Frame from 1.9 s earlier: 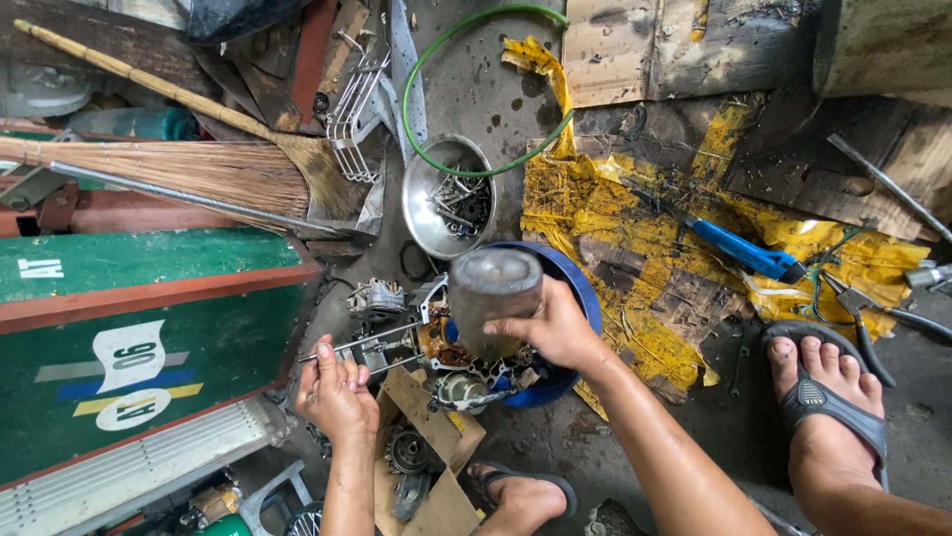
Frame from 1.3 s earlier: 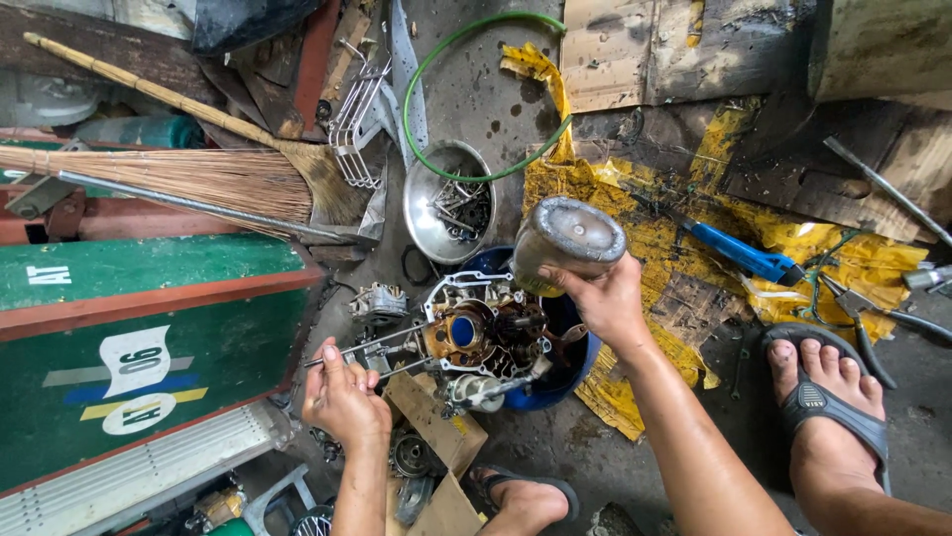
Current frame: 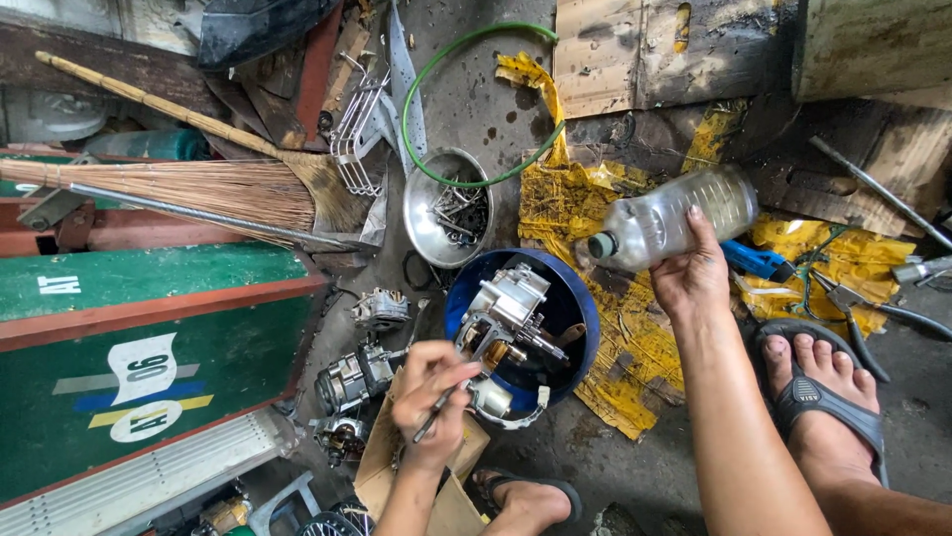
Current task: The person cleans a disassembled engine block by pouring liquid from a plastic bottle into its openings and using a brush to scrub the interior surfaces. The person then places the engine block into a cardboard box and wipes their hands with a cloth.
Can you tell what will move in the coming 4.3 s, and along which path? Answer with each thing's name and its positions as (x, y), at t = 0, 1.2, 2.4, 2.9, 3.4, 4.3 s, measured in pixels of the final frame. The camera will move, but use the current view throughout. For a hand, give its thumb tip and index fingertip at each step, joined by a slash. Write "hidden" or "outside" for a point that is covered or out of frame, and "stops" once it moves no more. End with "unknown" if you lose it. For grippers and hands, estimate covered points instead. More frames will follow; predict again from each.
clear plastic bottle: (677, 217) (605, 255) outside hidden hidden hidden
metal engine block with long studs: (506, 339) (385, 455) outside (449, 459) (361, 434) (261, 406)
left hand: (466, 393)/(481, 368) (302, 450)/(353, 464) outside (411, 503)/(405, 499) outside (215, 389)/(201, 398)
right hand: (693, 213)/(691, 214) (699, 215)/(648, 244) (468, 379)/(470, 371) (527, 415)/(496, 386) (509, 431)/(478, 407) (268, 369)/(259, 366)

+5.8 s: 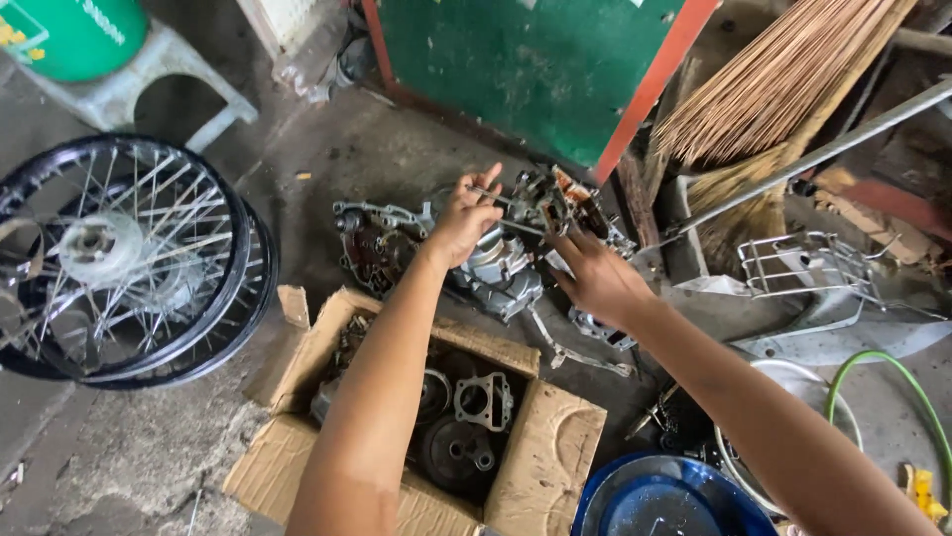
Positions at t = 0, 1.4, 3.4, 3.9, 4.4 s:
metal engine block with long studs: (573, 226) (593, 233) (616, 265) stops
left hand: (498, 213)/(482, 182) (484, 191)/(480, 190) unknown
right hand: (555, 273)/(549, 239) outside outside outside outside

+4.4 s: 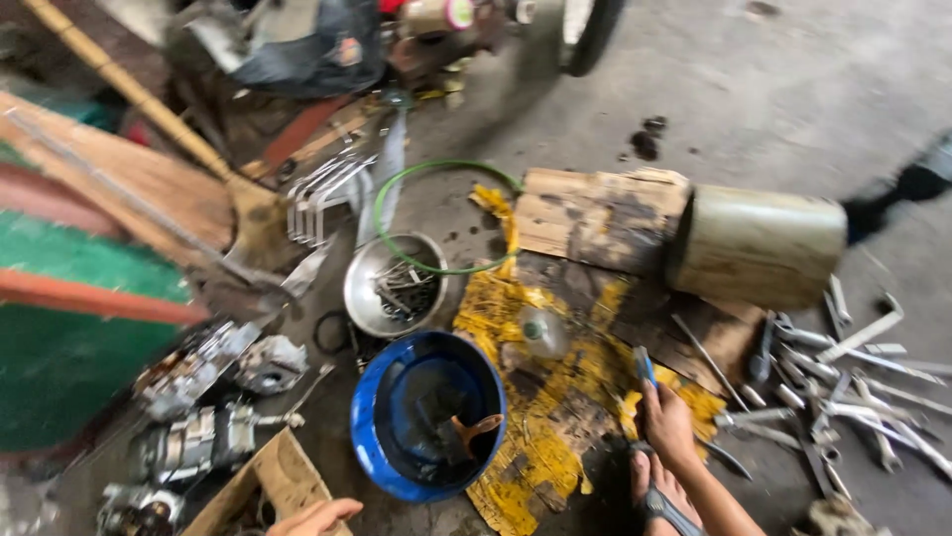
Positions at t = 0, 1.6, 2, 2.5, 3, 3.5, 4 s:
blue utility knife: (646, 369) (603, 345) stops
dirty beige cloth: (837, 520) (867, 456) (596, 286) (453, 317) (496, 317) (506, 271) (487, 270)
left hand: (341, 534)/(357, 517) (409, 483)/(412, 446) (597, 495)/(530, 288) (365, 326)/(436, 304) (519, 375)/(519, 359) (491, 323)/(477, 312) (460, 363)/(465, 355)
right hand: (648, 384)/(639, 404) outside (642, 258)/(606, 225) (508, 291)/(392, 297) (482, 291)/(487, 210) (508, 360)/(507, 341) (494, 296)/(504, 289)

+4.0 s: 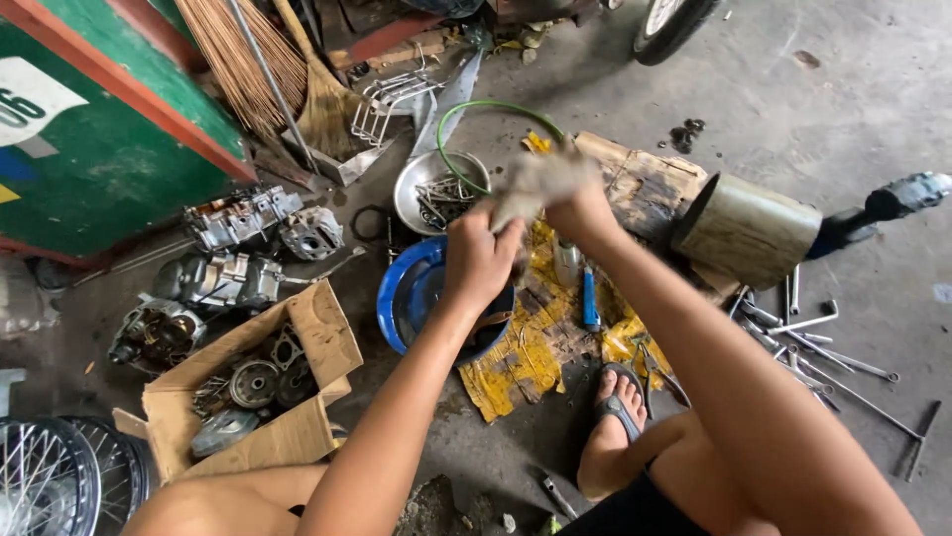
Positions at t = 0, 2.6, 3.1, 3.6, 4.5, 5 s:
clear plastic bottle: (567, 261) hidden (306, 277) stops
blue plastic basin: (443, 301) (443, 301) (443, 301) (439, 304) (460, 310) (459, 313)
right hand: (544, 199)/(550, 200) (321, 254)/(316, 230) (299, 291)/(304, 259) (487, 257)/(500, 253) (521, 299)/(526, 310) (521, 299)/(529, 311)

